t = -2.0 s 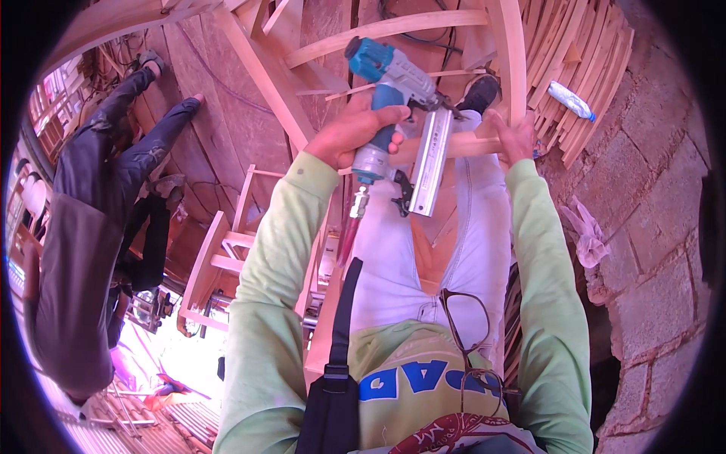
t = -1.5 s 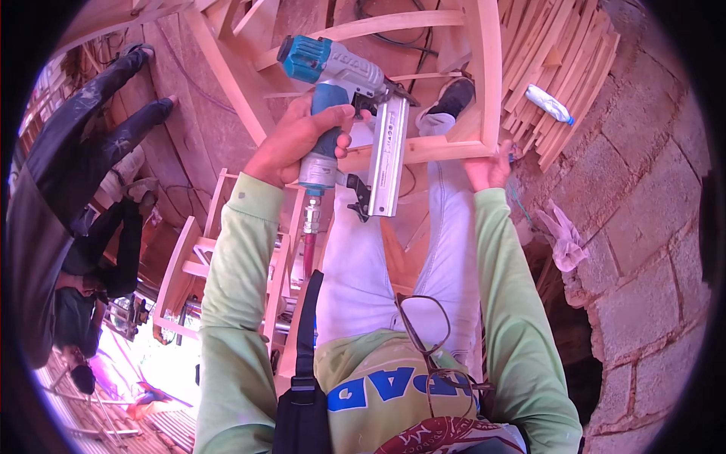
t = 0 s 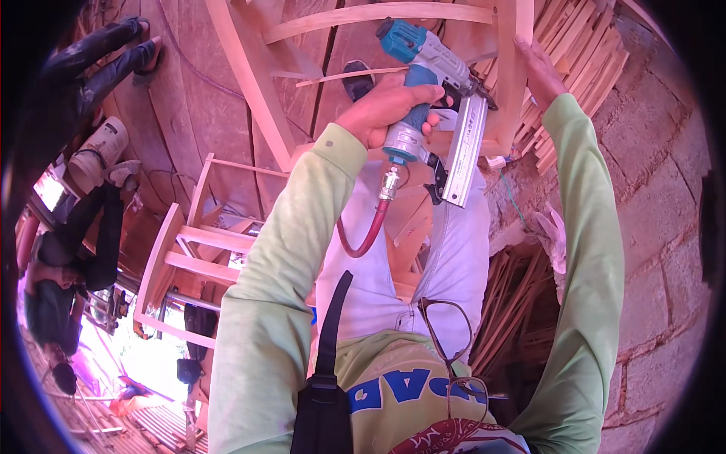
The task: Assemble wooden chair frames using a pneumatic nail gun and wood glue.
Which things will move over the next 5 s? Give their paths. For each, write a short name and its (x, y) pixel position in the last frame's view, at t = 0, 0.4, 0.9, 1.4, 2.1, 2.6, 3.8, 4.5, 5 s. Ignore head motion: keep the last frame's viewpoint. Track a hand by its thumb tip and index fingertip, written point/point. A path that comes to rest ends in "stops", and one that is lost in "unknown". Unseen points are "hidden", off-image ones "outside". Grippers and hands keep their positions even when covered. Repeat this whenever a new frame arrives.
teal and silver pneumatic nail gun: (433, 85) (433, 84) (439, 80) (438, 79) (436, 80) (400, 83) (407, 106) (384, 93) (280, 78)
left hand: (441, 91)/(443, 94) (439, 90)/(442, 94) (447, 91)/(448, 90) (446, 90)/(448, 92) (443, 91)/(444, 91) (411, 95)/(410, 98) (411, 118)/(414, 117) (394, 117)/(387, 106) (282, 141)/(253, 76)
right hand: (520, 36)/(512, 34) (514, 29)/(509, 30) (513, 29)/(514, 33) (531, 36)/(516, 30) (533, 35)/(510, 27) (500, 28)/(512, 38) (501, 31)/(519, 39) (501, 39)/(514, 43) (491, 38)/(501, 44)

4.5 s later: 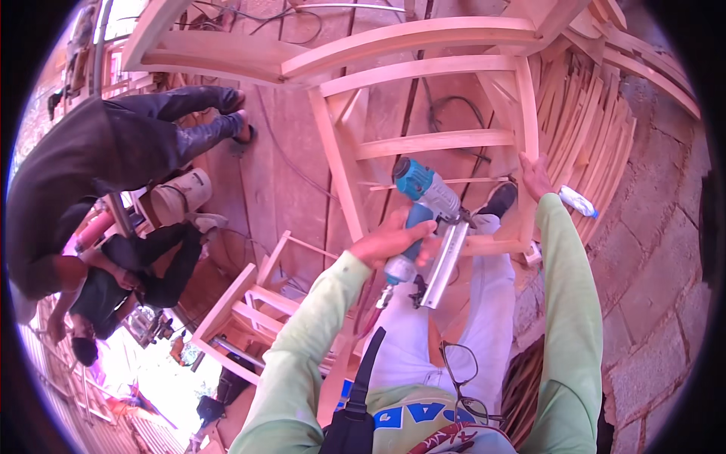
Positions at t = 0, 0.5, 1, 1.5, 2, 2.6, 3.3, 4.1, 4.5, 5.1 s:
teal and silver pneumatic nail gun: (430, 212) (373, 204) (362, 177) (373, 96) (364, 94) stops
white glue bottle with blue cap: (577, 201) (577, 201) (577, 201) (577, 201) (577, 201) (577, 201) (552, 184) (533, 217) (534, 231) (582, 274)
small wooden block: hidden (578, 154) (578, 154) (578, 154) (578, 154) (578, 154) (578, 154) hidden hidden (664, 213)
left hand: (437, 227)/(434, 218) (368, 238)/(352, 194) (364, 219)/(364, 176) (380, 132)/(382, 91) (367, 129)/(364, 88) (547, 201)/(561, 184) (571, 207)/(571, 195) (554, 228)/(557, 229) (551, 247)/(553, 243) (570, 271)/(590, 264)
right hand: (521, 150)/(534, 148) (513, 150)/(524, 151) (537, 237)/(546, 236) (514, 277)/(515, 278) (499, 285)/(498, 284) (538, 245)/(539, 243) (585, 159)/(590, 154) (558, 164)/(564, 147) (562, 176)/(563, 162) (672, 224)/(661, 202)

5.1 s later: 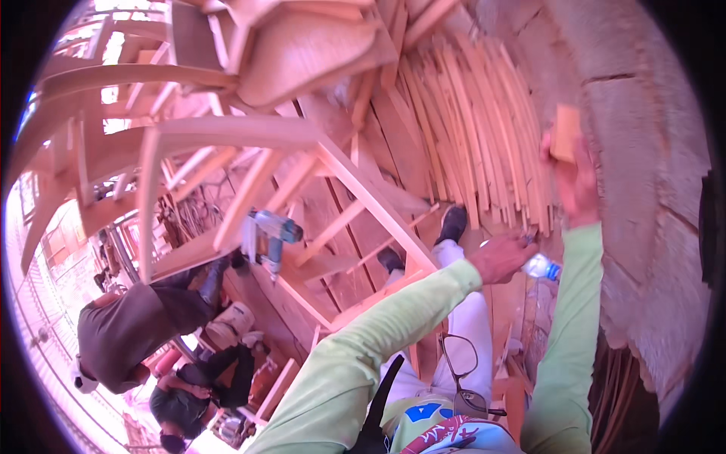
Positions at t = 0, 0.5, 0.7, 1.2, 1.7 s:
white glue bottle with blue cap: (530, 263) (361, 405) (295, 427) outside outside
small wooden block: (565, 133) (577, 401) (502, 423) outside outside
left hand: (515, 268)/(533, 249) (359, 424)/(361, 397) (306, 444)/(299, 413) outside outside
right hand: (580, 135)/(553, 125) (573, 430)/(585, 383) (498, 448)/(505, 418) outside outside

